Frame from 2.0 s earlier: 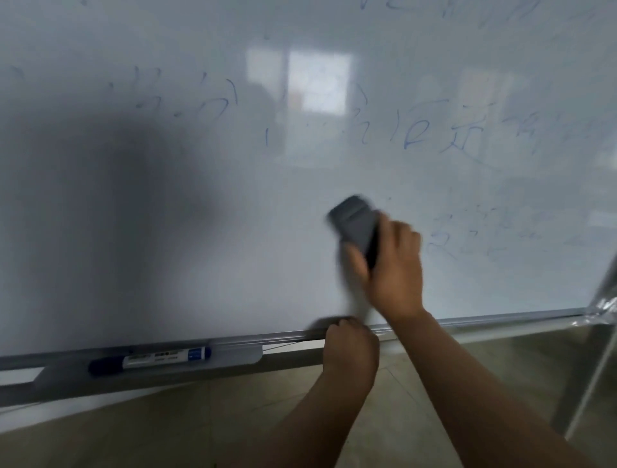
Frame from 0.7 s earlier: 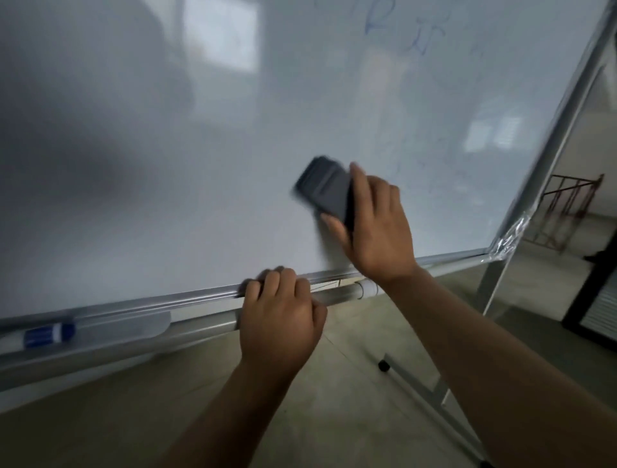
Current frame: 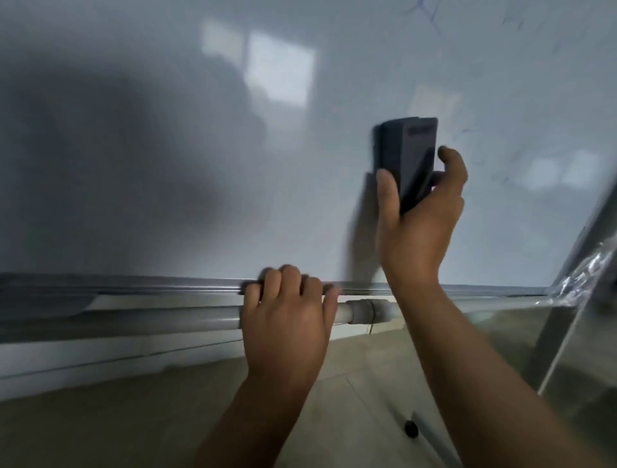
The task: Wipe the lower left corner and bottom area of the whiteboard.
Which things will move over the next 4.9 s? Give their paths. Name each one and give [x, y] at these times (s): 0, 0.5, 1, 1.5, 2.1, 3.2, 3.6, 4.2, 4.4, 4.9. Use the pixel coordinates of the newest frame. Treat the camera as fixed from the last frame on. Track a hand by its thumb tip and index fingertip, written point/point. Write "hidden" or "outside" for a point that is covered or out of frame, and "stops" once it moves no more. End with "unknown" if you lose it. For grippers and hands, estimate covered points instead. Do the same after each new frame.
dark gray whiteboard eraser: [407, 164] [325, 220] [413, 180] [365, 185] [353, 201] [436, 191] [439, 199] [460, 193] [439, 207] [478, 256]
left hand: [322, 286]/[298, 300] [317, 305]/[303, 309] [319, 299]/[301, 305] [323, 307]/[307, 312] [321, 312]/[304, 316] [319, 306]/[303, 317] [318, 308]/[304, 317] [325, 310]/[305, 313] [342, 317]/[308, 310] [433, 335]/[419, 314]
right hand: [381, 171]/[425, 150] [332, 242]/[336, 204] [391, 208]/[421, 166] [369, 214]/[387, 168] [363, 220]/[377, 175] [423, 216]/[448, 172] [441, 216]/[461, 177] [459, 216]/[480, 177] [442, 231]/[460, 189] [453, 275]/[481, 253]

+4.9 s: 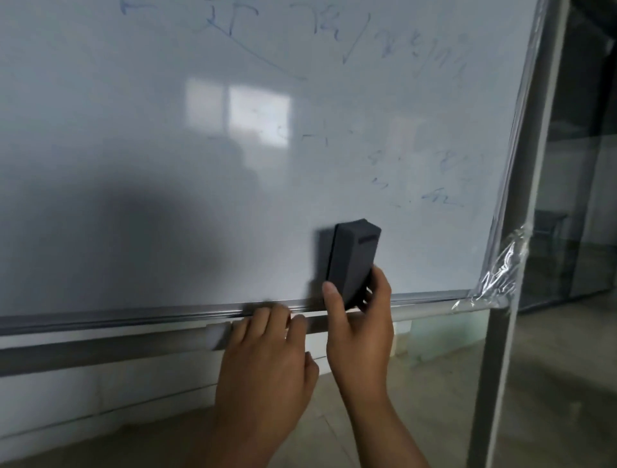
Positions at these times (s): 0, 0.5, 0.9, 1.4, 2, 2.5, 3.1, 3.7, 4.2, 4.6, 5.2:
dark gray whiteboard eraser: [351, 263] [371, 266] [390, 269] [456, 234] [486, 178] [450, 179] [431, 155] [484, 208] [527, 167] [550, 222] [526, 182]
left hand: [310, 361]/[299, 337] [297, 370]/[308, 339] [438, 274]/[378, 277] [481, 248]/[438, 227] [485, 202]/[461, 175] [451, 202]/[430, 160] [432, 181]/[403, 146] [479, 224]/[462, 190] [524, 185]/[510, 151] [548, 228]/[550, 194] [518, 198]/[508, 169]
right hand: [325, 287]/[355, 260] [340, 290]/[375, 269] [385, 304]/[412, 277] [483, 336]/[456, 343] [455, 308]/[443, 300] [461, 310]/[463, 309] [440, 310]/[446, 308] [454, 318]/[451, 316] [452, 319]/[445, 316] [457, 321]/[446, 316] [589, 288]/[569, 320]

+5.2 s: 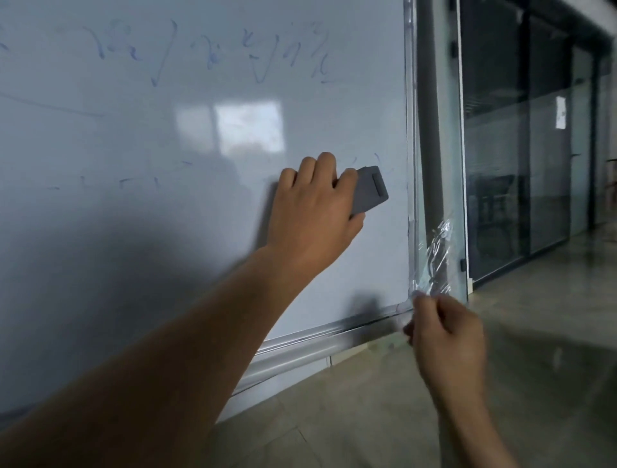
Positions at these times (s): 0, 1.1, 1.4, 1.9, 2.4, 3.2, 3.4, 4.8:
dark gray whiteboard eraser: [355, 193] [353, 143] [391, 163] [400, 155] [375, 146] [297, 163] [252, 166] [312, 2]
left hand: [351, 209]/[337, 184] [367, 152]/[333, 152] [385, 184]/[379, 155] [394, 177]/[384, 143] [376, 168]/[349, 138] [307, 176]/[268, 159] [272, 177]/[229, 169] [329, 19]/[288, 5]
right hand: [415, 289]/[409, 320] [418, 141]/[417, 177] [416, 136]/[421, 172] [428, 134]/[431, 173] [448, 124]/[446, 163] [458, 120]/[440, 156] [458, 120]/[440, 159] [453, 125]/[439, 169]

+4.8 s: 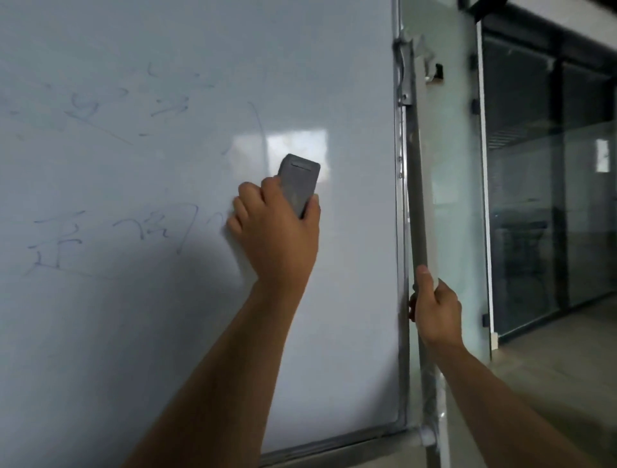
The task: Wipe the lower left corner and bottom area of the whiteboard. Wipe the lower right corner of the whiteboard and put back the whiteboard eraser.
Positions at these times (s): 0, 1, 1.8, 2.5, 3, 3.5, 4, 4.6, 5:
dark gray whiteboard eraser: [295, 189] [299, 236] [308, 246] [241, 92] [277, 102] [331, 31] [297, 65] [309, 128] [308, 178]
left hand: [308, 201]/[275, 191] [306, 250]/[277, 230] [311, 264]/[291, 234] [256, 101]/[219, 90] [267, 91]/[270, 118] [278, 74]/[306, 98] [218, 99]/[222, 110] [119, 129]/[122, 120] [167, 138]/[173, 131]
right hand: [425, 267]/[415, 298] [435, 266]/[423, 298] [435, 269]/[425, 301] [433, 276]/[428, 290] [324, 79]/[273, 121] [308, 35]/[339, 30] [269, 64]/[310, 67] [289, 122]/[324, 132] [302, 164]/[323, 181]

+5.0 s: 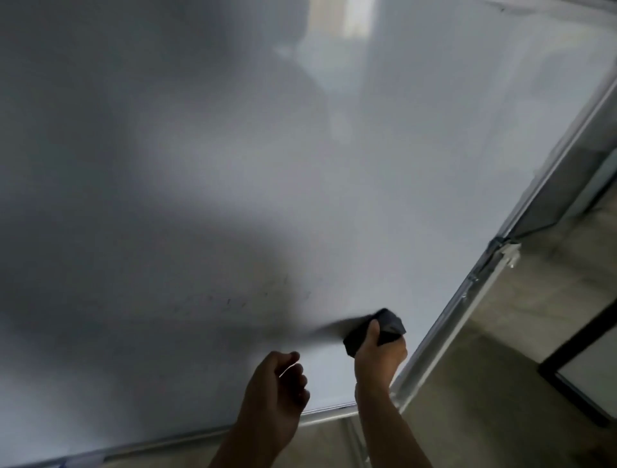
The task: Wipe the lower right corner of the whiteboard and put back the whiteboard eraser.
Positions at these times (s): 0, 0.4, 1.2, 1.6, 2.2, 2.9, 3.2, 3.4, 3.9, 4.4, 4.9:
dark gray whiteboard eraser: [374, 332] [340, 319] [306, 300] [305, 273] [299, 266] [302, 260] [302, 307] [313, 259] [317, 295] [295, 286] [278, 279]
left hand: [296, 361]/[303, 361] [299, 339]/[306, 344] [288, 298]/[308, 317] [278, 273]/[299, 298] [269, 264]/[292, 295] [272, 257]/[293, 292] [279, 300]/[299, 335] [283, 257]/[305, 288] [290, 308]/[314, 343] [247, 347]/[264, 351] [209, 375]/[215, 372]
right hand: [372, 322]/[383, 329] [331, 313]/[352, 316] [312, 293]/[312, 311] [328, 273]/[339, 292] [326, 261]/[319, 293] [332, 255]/[319, 286] [319, 295]/[320, 329] [339, 256]/[329, 279] [317, 292]/[328, 292] [290, 295]/[310, 273] [267, 295]/[290, 272]

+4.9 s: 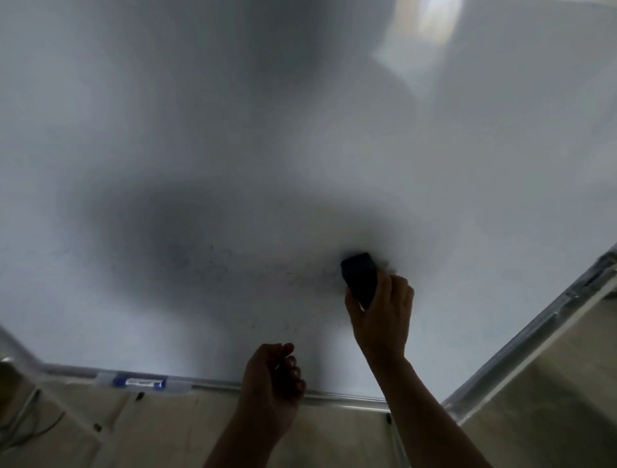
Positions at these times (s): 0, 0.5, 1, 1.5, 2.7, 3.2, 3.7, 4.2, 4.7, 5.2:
dark gray whiteboard eraser: [362, 280] [356, 277] [329, 288] [316, 280] [307, 281] [278, 262] [284, 246] [288, 246] [257, 226] [228, 210]
left hand: [291, 352]/[296, 351] [283, 355]/[286, 353] [284, 360]/[287, 357] [267, 342]/[273, 335] [234, 248]/[249, 203] [197, 213]/[205, 176] [192, 207]/[203, 175] [161, 199]/[171, 171] [159, 200]/[172, 178] [158, 200]/[171, 181]
right hand: [348, 293]/[374, 276] [344, 288]/[370, 273] [321, 302]/[341, 281] [311, 295]/[329, 270] [300, 290]/[321, 268] [264, 264]/[293, 258] [272, 244]/[305, 241] [283, 238]/[314, 251] [251, 222]/[275, 226] [216, 210]/[247, 206]

